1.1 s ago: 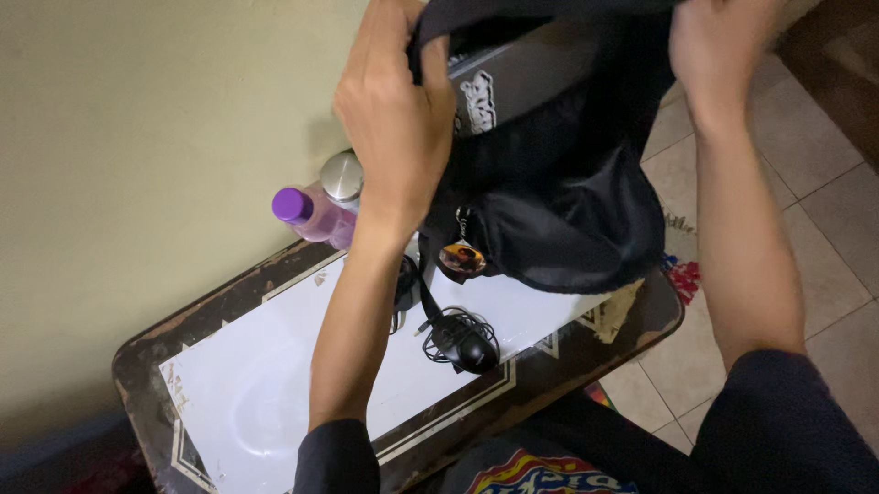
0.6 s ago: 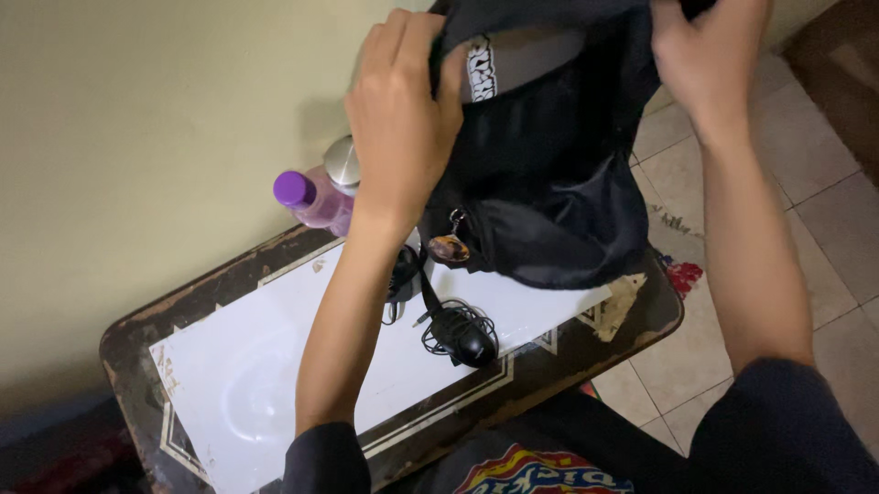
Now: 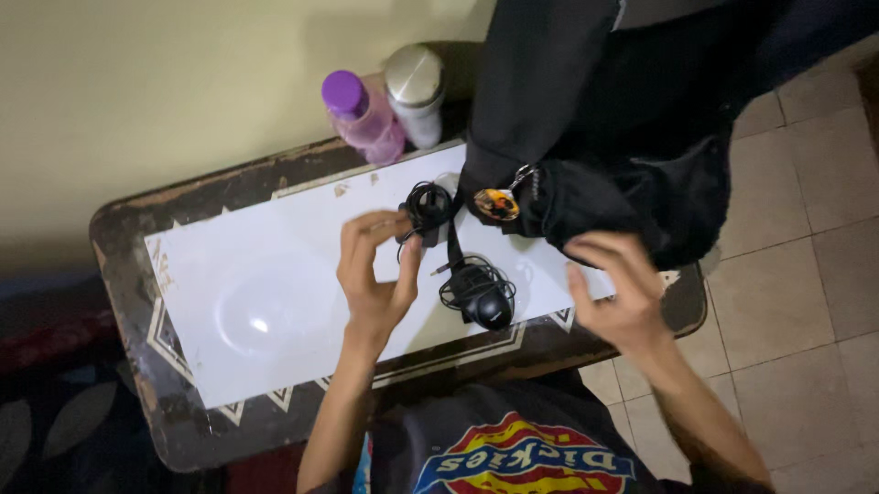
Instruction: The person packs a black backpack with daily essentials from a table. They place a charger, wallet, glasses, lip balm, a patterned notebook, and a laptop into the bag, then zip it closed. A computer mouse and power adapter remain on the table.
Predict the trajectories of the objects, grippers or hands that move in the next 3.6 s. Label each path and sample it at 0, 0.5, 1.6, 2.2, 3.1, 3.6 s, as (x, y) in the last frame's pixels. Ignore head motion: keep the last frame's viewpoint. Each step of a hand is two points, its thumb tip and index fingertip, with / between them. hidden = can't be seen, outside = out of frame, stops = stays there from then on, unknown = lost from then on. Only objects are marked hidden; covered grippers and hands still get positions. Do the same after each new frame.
black wired computer mouse: (481, 295) (474, 294) (468, 296) (481, 294) (483, 283) (499, 267)
left hand: (417, 237)/(406, 228) (430, 284)/(424, 264) (480, 314)/(443, 279) (493, 310)/(466, 263) (466, 287)/(451, 246) (494, 284)/(496, 244)
right hand: (571, 266)/(576, 250) (460, 331)/(484, 252) (476, 315)/(470, 274) (466, 321)/(482, 270) (518, 295)/(512, 253) (532, 290)/(542, 242)

